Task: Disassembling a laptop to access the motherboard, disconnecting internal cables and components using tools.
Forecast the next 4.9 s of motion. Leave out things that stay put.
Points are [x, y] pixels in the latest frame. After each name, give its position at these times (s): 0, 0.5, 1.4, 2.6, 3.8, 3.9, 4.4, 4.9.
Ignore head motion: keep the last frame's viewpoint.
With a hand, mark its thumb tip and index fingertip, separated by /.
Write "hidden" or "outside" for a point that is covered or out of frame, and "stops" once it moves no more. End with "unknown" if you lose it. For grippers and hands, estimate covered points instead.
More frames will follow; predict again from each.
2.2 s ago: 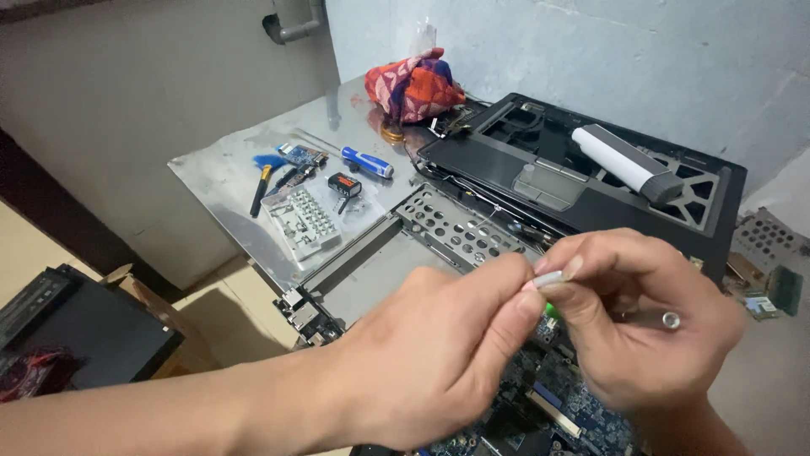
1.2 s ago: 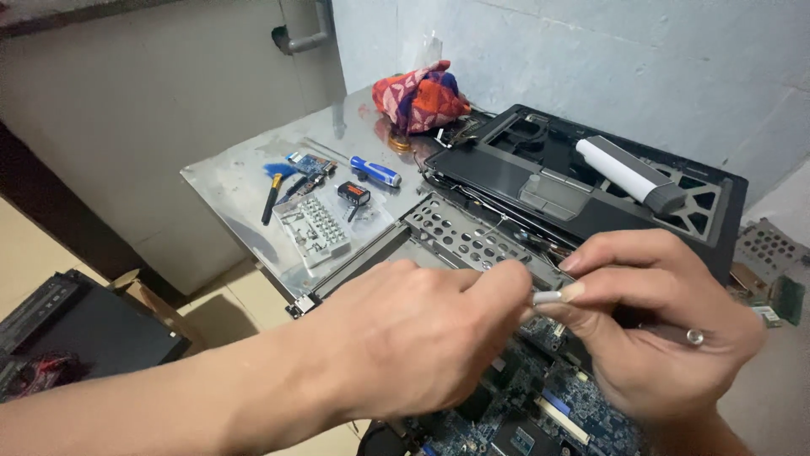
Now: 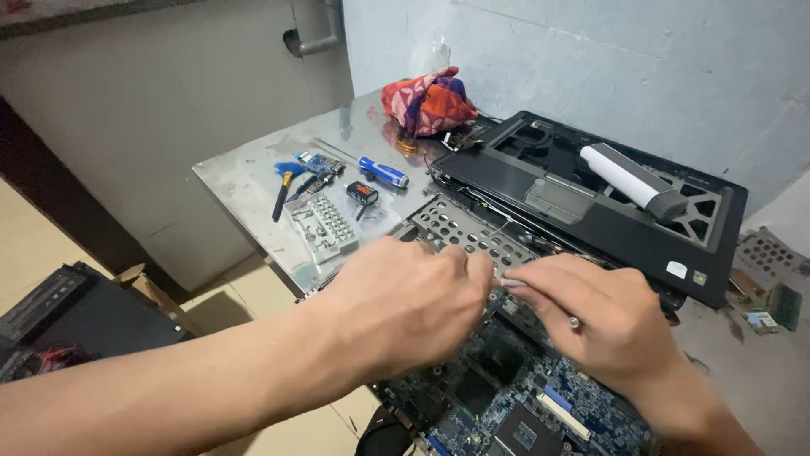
pink-handled tweezers: [504, 282] [494, 287] [506, 265] [564, 290] [552, 300] [542, 294] [516, 299] [500, 297]
green-handled screwdriver: [577, 323] [618, 301] [600, 291] [614, 304] [618, 302] [617, 303] [590, 321] [577, 327]
left hand: [472, 286]/[457, 284] [455, 290]/[454, 289] [459, 284]/[466, 291] [489, 315]/[533, 289] [469, 350]/[518, 318] [458, 350]/[507, 307] [453, 317]/[470, 307] [456, 321]/[457, 308]
right hand: [518, 290]/[512, 275] [518, 281]/[507, 278] [525, 263]/[522, 258] [576, 301]/[578, 285] [548, 314]/[558, 294] [551, 301]/[546, 285] [530, 298]/[522, 300] [521, 303]/[504, 298]

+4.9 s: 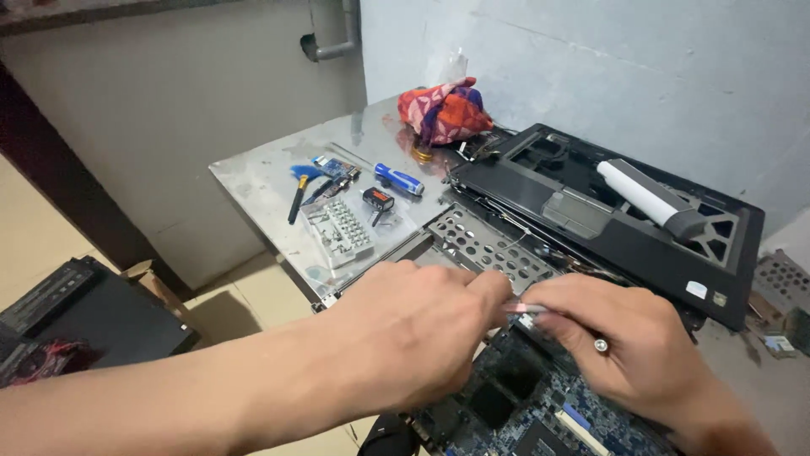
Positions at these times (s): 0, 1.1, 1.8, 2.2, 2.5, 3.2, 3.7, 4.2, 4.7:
pink-handled tweezers: [519, 308] [573, 384] [577, 377] [562, 370] [533, 348] [518, 286] [512, 286] [536, 277] [505, 265]
green-handled screwdriver: [599, 342] [654, 372] [654, 369] [644, 359] [631, 344] [627, 307] [635, 322] [644, 323] [654, 334]
left hand: [474, 331]/[474, 317] [573, 396]/[507, 390] [579, 387]/[516, 387] [566, 382]/[524, 402] [539, 359]/[508, 381] [514, 292]/[453, 331] [452, 307]/[472, 298] [528, 288]/[536, 274] [504, 293]/[517, 266]
right hand: [541, 316]/[523, 309] [604, 387]/[567, 418] [620, 385]/[567, 407] [590, 377]/[549, 392] [561, 355]/[524, 372] [541, 288]/[534, 275] [538, 291]/[528, 279] [534, 344]/[522, 327] [530, 343]/[498, 324]

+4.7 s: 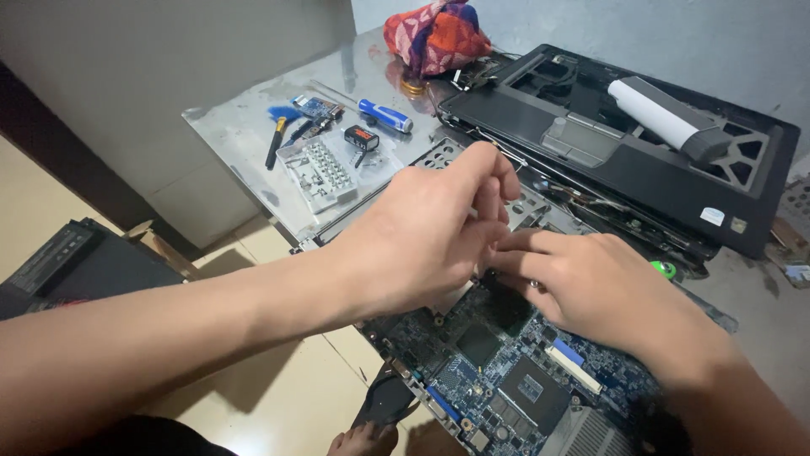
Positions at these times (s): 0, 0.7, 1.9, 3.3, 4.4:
pink-handled tweezers: [491, 200] [495, 203] [525, 214] [449, 229] hidden
green-handled screwdriver: [658, 270] [655, 266] [598, 231] [574, 183] [514, 234]
left hand: [490, 231]/[504, 201] [501, 232]/[500, 201] [511, 251]/[512, 211] [453, 240]/[461, 222] [472, 198]/[471, 187]
right hand: [525, 285]/[492, 268] [522, 284]/[500, 267] [585, 211]/[555, 210] [511, 197]/[512, 241] [497, 236]/[532, 244]

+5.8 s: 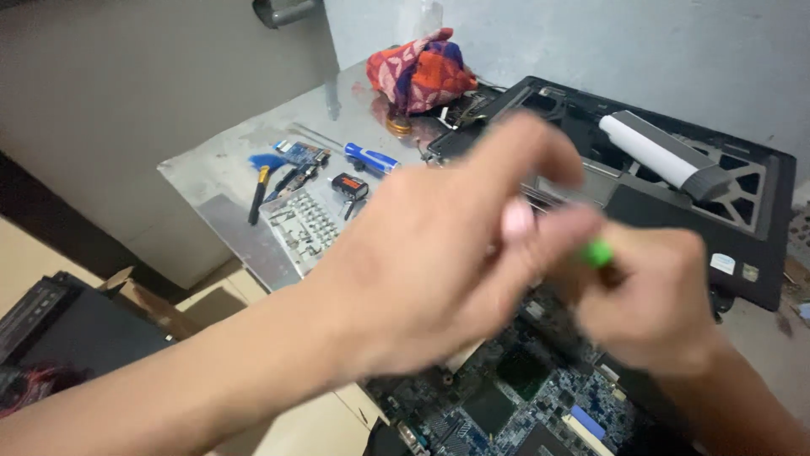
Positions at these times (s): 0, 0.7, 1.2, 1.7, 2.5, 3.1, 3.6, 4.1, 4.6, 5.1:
pink-handled tweezers: hidden [487, 296] [467, 281] stops
green-handled screwdriver: [595, 253] [641, 199] [621, 200] [624, 196] [627, 266] [586, 257] [547, 286] [544, 286] [539, 289] [538, 291]
small black electronic component: [348, 210] [348, 210] hidden hidden [551, 295] [492, 295] [474, 311] [477, 318] [477, 320] [464, 300]
left hand: [580, 222]/[558, 187] [521, 297]/[508, 245] [337, 213]/[359, 219] [384, 213]/[395, 196] [541, 324]/[570, 286] [488, 309]/[523, 279] [465, 312]/[499, 309] [476, 312]/[468, 323] [481, 311]/[475, 324] [462, 321]/[479, 320]
right hand: [556, 261]/[593, 286] [675, 176]/[603, 229] [641, 183]/[581, 225] [629, 182]/[581, 216] [564, 318]/[574, 304] [532, 269]/[545, 274] [548, 294]/[510, 281] [544, 298]/[512, 281] [534, 301]/[505, 284] [534, 300]/[505, 289]

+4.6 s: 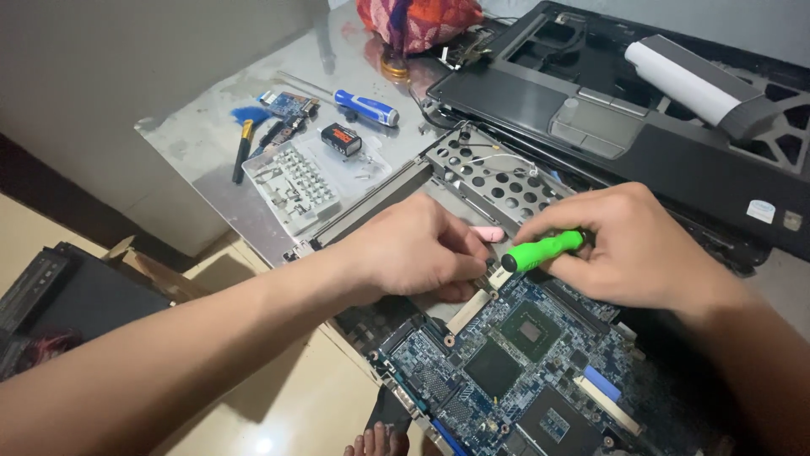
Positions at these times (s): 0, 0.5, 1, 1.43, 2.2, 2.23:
small black electronic component: [483, 281] [469, 261] [491, 271] [494, 269] [431, 193] [423, 202]
left hand: [488, 272]/[481, 285] [467, 283]/[486, 282] [496, 258]/[503, 260] [494, 256]/[502, 260] [428, 217]/[452, 205] [422, 222]/[445, 211]

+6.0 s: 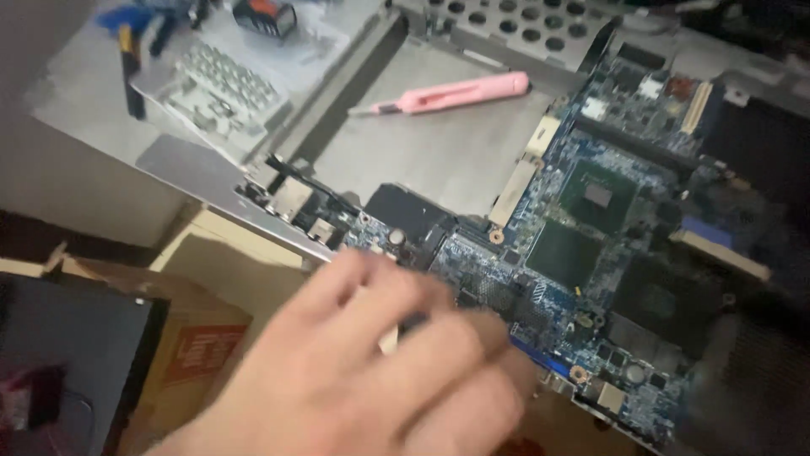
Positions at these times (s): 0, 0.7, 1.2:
small black electronic component: [413, 324] [551, 210] [478, 162]
left hand: [554, 421]/[528, 371] [510, 211]/[524, 227] [443, 167]/[478, 164]

